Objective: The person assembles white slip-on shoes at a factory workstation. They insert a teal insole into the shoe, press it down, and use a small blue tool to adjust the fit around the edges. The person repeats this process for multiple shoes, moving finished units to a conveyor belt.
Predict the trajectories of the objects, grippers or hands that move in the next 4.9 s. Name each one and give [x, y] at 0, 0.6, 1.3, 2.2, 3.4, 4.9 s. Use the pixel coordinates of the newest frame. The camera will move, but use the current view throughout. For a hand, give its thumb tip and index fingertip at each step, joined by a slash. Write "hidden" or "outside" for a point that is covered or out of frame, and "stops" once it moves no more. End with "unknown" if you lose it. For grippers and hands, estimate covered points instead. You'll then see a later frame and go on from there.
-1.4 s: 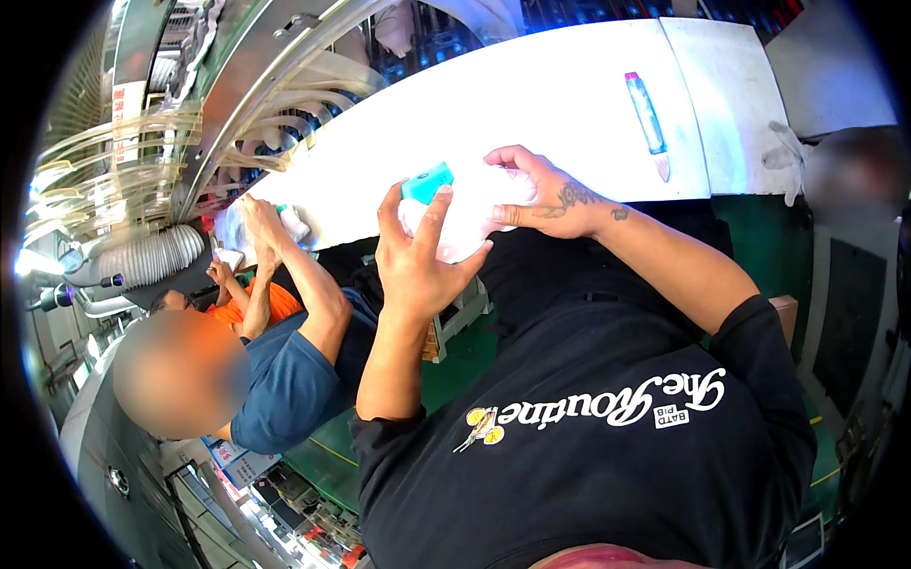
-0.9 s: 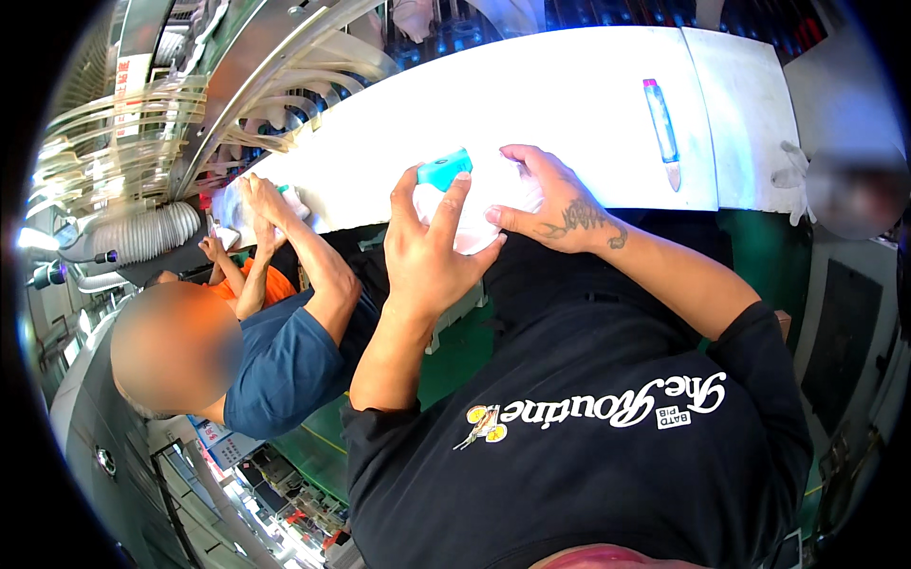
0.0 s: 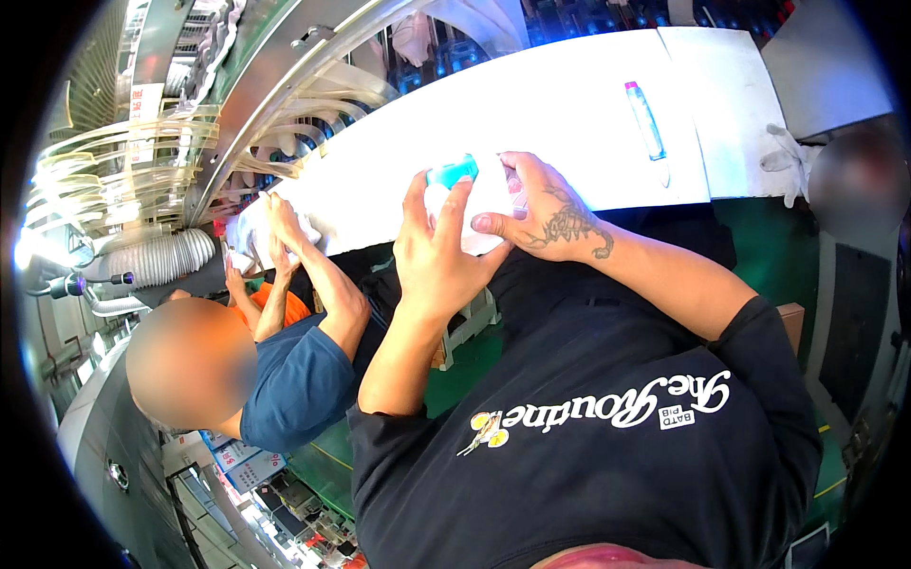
white shoe with teal insert: [475, 201] [478, 227] [605, 172] [575, 151] [578, 155] [594, 166]
blue-handled metal tool: [649, 131] [649, 131] [638, 115] [629, 140] [605, 133] [656, 157]
left hand: [500, 237]/[464, 171] [499, 273]/[463, 204] [574, 205]/[558, 137] [580, 189]/[554, 113] [569, 186]/[560, 127] [596, 192]/[580, 144]
right hand: [478, 226]/[505, 158] [491, 252]/[511, 171] [621, 114]/[624, 108] [635, 93]/[639, 128] [571, 175]/[596, 104] [649, 103]/[653, 137]

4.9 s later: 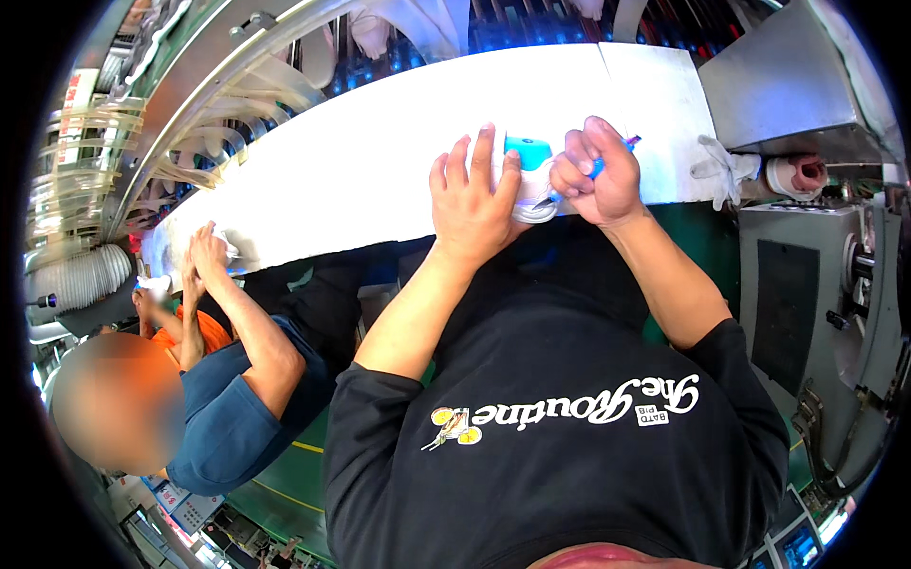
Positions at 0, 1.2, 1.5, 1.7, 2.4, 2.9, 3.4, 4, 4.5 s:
white shoe with teal insert: [528, 176] [492, 186] [508, 178] [517, 161] [510, 155] [506, 162] [500, 182] [430, 183] [428, 165]
blue-handled metal tool: [595, 168] [601, 141] stops
left hand: [528, 202]/[517, 154] [510, 217]/[472, 167] [505, 203]/[491, 163] [512, 189]/[497, 146] [497, 188]/[451, 146] [505, 199]/[474, 109] [489, 225]/[475, 120] [403, 204]/[413, 147] [394, 191]/[364, 158]
right hand: [593, 116]/[594, 149] [499, 226]/[475, 143] [500, 216]/[514, 152] [498, 197]/[527, 136] [503, 184]/[541, 131] [518, 170]/[525, 123] [514, 225]/[498, 117] [456, 172]/[459, 124] [591, 144]/[612, 115]

